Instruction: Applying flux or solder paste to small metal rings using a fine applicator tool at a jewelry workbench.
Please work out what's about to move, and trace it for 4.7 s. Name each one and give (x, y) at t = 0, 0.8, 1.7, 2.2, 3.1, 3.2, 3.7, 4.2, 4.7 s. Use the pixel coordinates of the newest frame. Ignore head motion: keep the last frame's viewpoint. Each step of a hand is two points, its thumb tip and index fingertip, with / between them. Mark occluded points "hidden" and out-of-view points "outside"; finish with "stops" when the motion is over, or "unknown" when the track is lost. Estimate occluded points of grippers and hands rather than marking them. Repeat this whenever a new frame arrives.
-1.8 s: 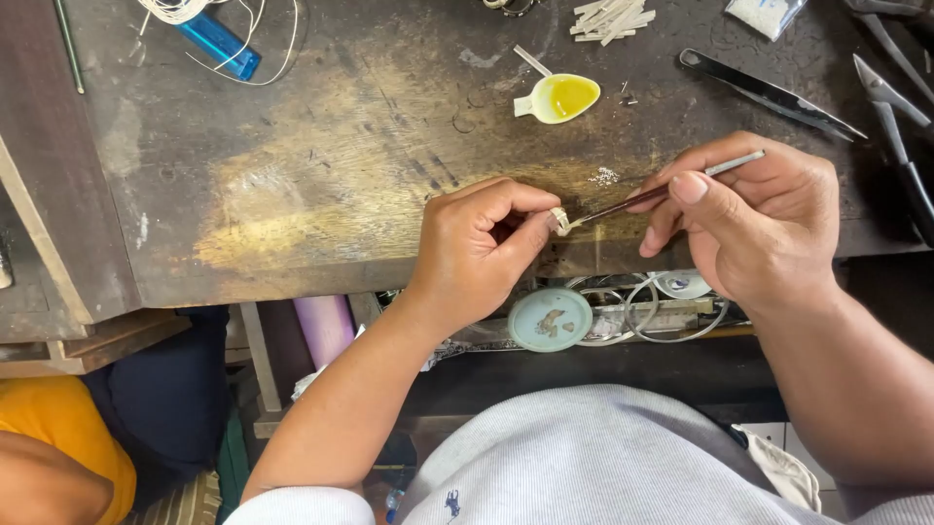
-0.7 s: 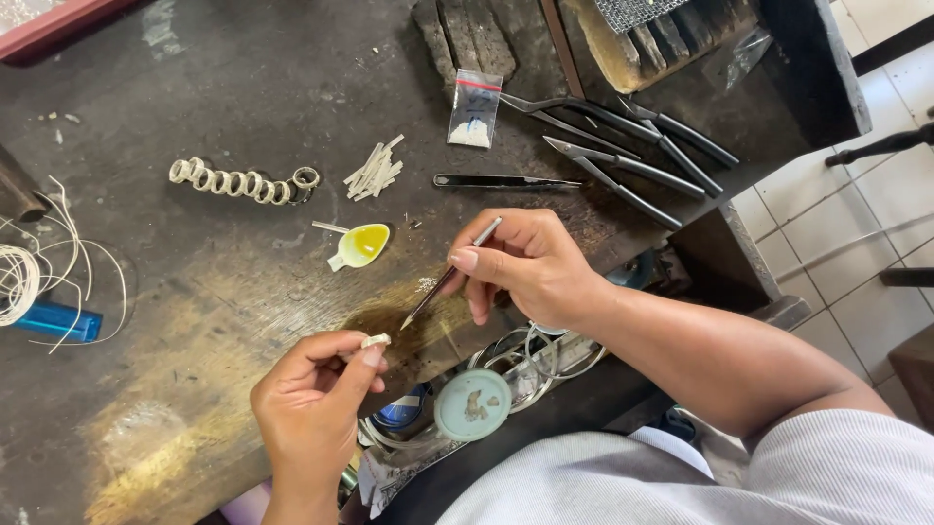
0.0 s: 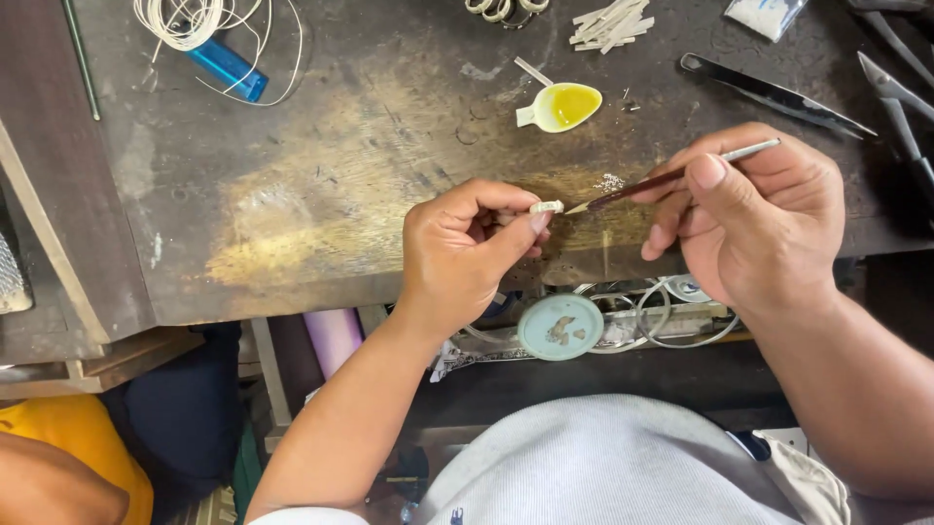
small silver ring: (547, 207) (546, 208) (547, 208) (548, 214) (542, 212) (540, 215) (529, 199) (545, 197) (539, 198)
fine brush with red-brown handle: (671, 176) (661, 177) (664, 175) (693, 163) (723, 149) (724, 153) (724, 155) (752, 33) (659, 44)
left hand: (544, 218)/(538, 211) (543, 218)/(537, 214) (541, 217)/(535, 217) (541, 220)/(539, 212) (543, 228)/(540, 224) (543, 234)/(540, 226) (531, 218)/(527, 214) (539, 211)/(532, 218) (526, 209)/(530, 206)
right hand: (697, 163)/(672, 170) (681, 167)/(659, 170) (679, 165)/(662, 172) (720, 148)/(698, 157) (748, 129)/(733, 142) (750, 136)/(735, 145) (749, 139)/(733, 145) (791, 19)/(738, 29) (643, 30)/(652, 48)

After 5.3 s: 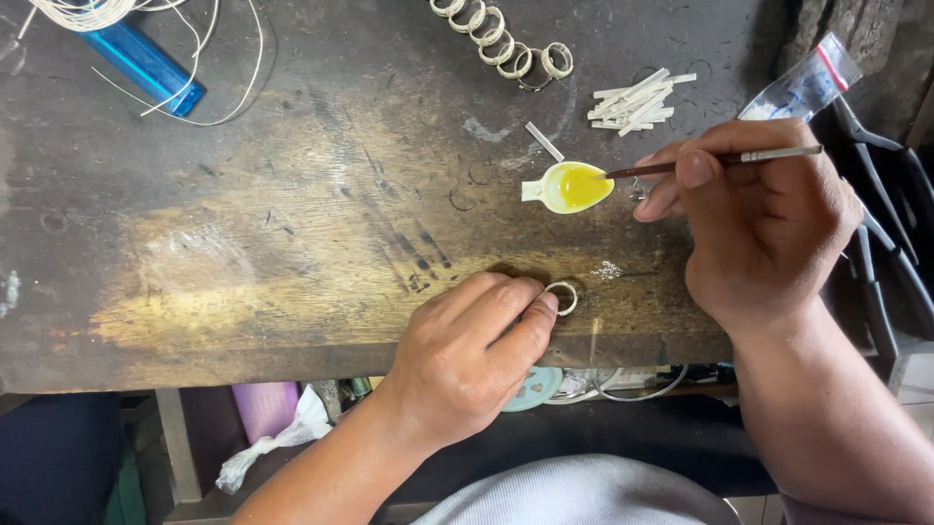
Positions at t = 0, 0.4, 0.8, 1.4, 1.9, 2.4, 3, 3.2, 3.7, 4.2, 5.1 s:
small silver ring: (560, 298) (561, 299) (563, 301) (590, 352) (581, 339) (581, 335) (576, 334) (578, 333) (581, 335) (575, 339) (572, 330)
fine brush with red-brown handle: (705, 163) (712, 164) (730, 155) (734, 293) (730, 301) (710, 306) (711, 306) (716, 303) (704, 306) (693, 310) (712, 310)
left hand: (541, 311)/(545, 303) (542, 308)/(545, 305) (550, 307)/(553, 306) (578, 353)/(577, 366) (565, 339)/(571, 350) (561, 335)/(571, 343) (558, 333)/(567, 345) (561, 335)/(566, 346) (559, 335)/(573, 343) (555, 342)/(568, 351) (555, 338)/(566, 339)
right hand: (696, 145)/(684, 158) (700, 145)/(695, 157) (722, 144)/(711, 154) (753, 279)/(731, 281) (742, 292)/(720, 296) (714, 302)/(696, 302) (718, 300)/(697, 304) (725, 302)/(706, 300) (711, 302)/(693, 308) (706, 306)/(687, 308) (720, 309)/(705, 303)

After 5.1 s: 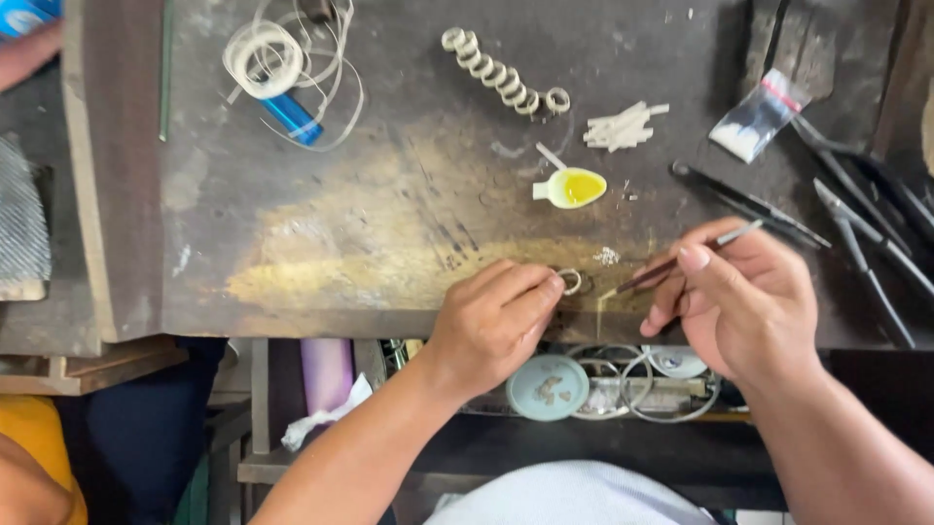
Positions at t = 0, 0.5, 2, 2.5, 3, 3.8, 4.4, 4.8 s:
small silver ring: (568, 281) (572, 282) (553, 266) (554, 261) (550, 253) (558, 261) (557, 261) (550, 262)
fine brush with red-brown handle: (680, 260) (668, 259) (653, 152) (654, 153) (703, 170) (655, 280) (690, 260) (660, 161)
left hand: (555, 290)/(561, 286) (553, 287)/(562, 283) (548, 276)/(546, 272) (548, 270)/(545, 266) (547, 260)/(542, 268) (549, 268)/(551, 272) (557, 269)/(548, 280) (544, 270)/(544, 273)
right hand: (685, 256)/(675, 256) (665, 256)/(656, 259) (647, 146)/(643, 156) (645, 144)/(639, 155) (689, 167)/(686, 164) (644, 277)/(637, 270) (677, 260)/(677, 251) (656, 151)/(649, 164)

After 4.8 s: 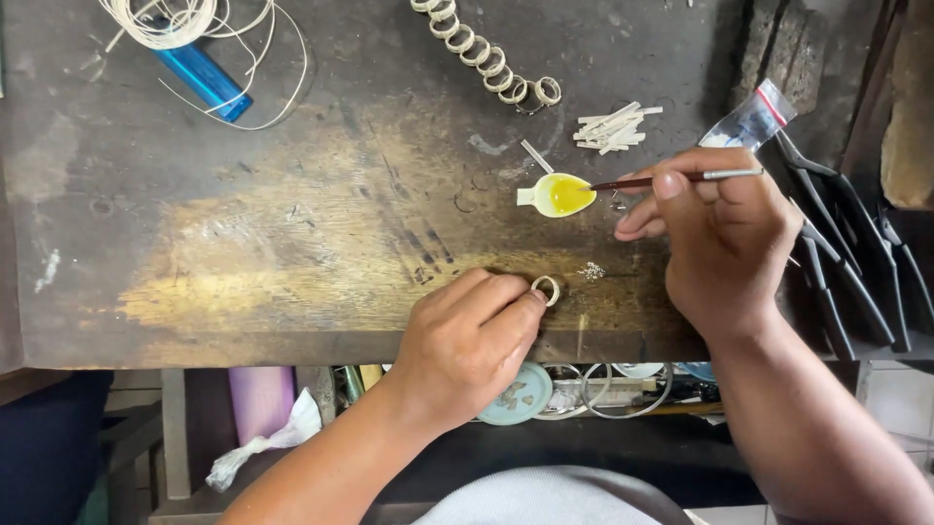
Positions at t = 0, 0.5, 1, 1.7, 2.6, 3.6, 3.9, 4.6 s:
small silver ring: (544, 290) (541, 290) (540, 287) (545, 285) (548, 284) (549, 286) (551, 287) (565, 303)
fine brush with red-brown handle: (668, 181) (657, 185) (668, 191) (659, 305) (658, 316) (657, 321) (663, 320) (666, 288)
left hand: (536, 299)/(538, 303) (535, 300)/(536, 298) (533, 296)/(533, 304) (528, 295)/(538, 297) (534, 293)/(540, 295) (541, 295)/(543, 295) (547, 297)/(544, 299) (548, 305)/(557, 311)
right hand: (666, 170)/(655, 182) (654, 176)/(647, 184) (668, 182)/(659, 192) (656, 302)/(649, 295) (646, 307)/(640, 300) (645, 311)/(637, 304) (650, 314)/(646, 307) (671, 285)/(654, 285)

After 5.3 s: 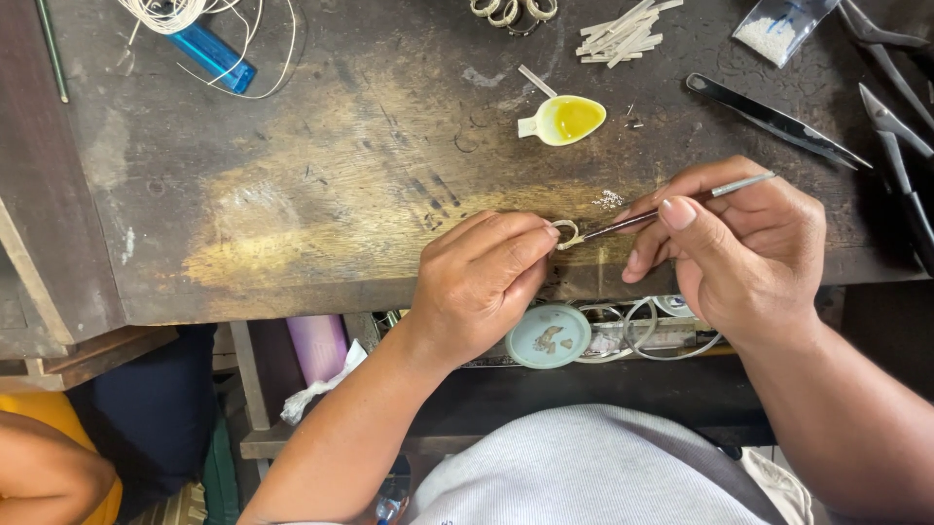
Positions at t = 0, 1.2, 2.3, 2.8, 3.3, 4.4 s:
fine brush with red-brown handle: (670, 209) (673, 220) (707, 178) (716, 173) (720, 173) (661, 212)
right hand: (666, 204)/(656, 225) (662, 214)/(653, 213) (699, 173)/(706, 164) (710, 167)/(717, 166) (714, 170)/(722, 165) (674, 219)/(665, 202)

